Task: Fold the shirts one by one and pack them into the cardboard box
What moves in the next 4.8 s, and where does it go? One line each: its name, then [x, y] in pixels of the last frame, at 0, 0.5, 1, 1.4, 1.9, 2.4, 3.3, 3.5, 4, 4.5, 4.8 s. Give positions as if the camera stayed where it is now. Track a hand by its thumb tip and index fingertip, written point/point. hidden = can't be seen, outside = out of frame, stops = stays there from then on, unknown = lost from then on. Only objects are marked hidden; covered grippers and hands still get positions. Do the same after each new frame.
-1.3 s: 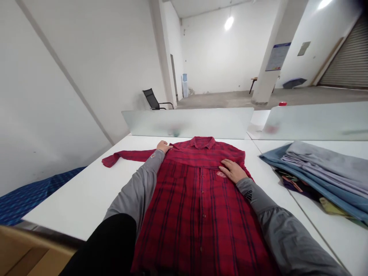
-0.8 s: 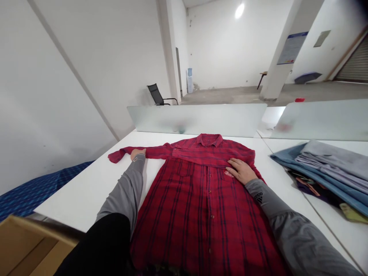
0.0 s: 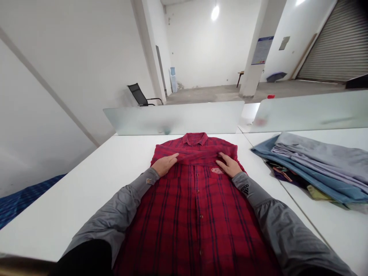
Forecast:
red plaid shirt: [197, 186] [198, 185] [198, 186] [198, 187] [194, 200] [197, 205] [198, 240] [198, 185] [194, 166] [199, 189] [199, 192]
left hand: [171, 162]/[177, 160] [163, 164]/[168, 158] [167, 157]/[168, 153] [169, 162]/[169, 154] [195, 264]/[200, 237] outside/[109, 273] [111, 238]/[114, 233] [135, 167]/[137, 167] [160, 191]/[165, 179] [143, 226]/[155, 212] [149, 185]/[149, 181]
right hand: [217, 161]/[218, 153] [223, 159]/[218, 156] [221, 161]/[222, 153] [215, 167]/[217, 156] [211, 268]/[201, 236] unknown

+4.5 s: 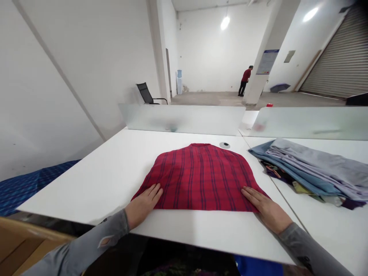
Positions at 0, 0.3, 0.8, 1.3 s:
red plaid shirt: [201, 178] [201, 180] [201, 178] [186, 175]
left hand: [153, 203]/[163, 194] [159, 171]/[159, 168] [161, 155]/[161, 153] [204, 206]/[202, 186]
right hand: [258, 205]/[241, 191] [265, 189]/[265, 186] [245, 184]/[247, 184] [207, 154]/[205, 149]

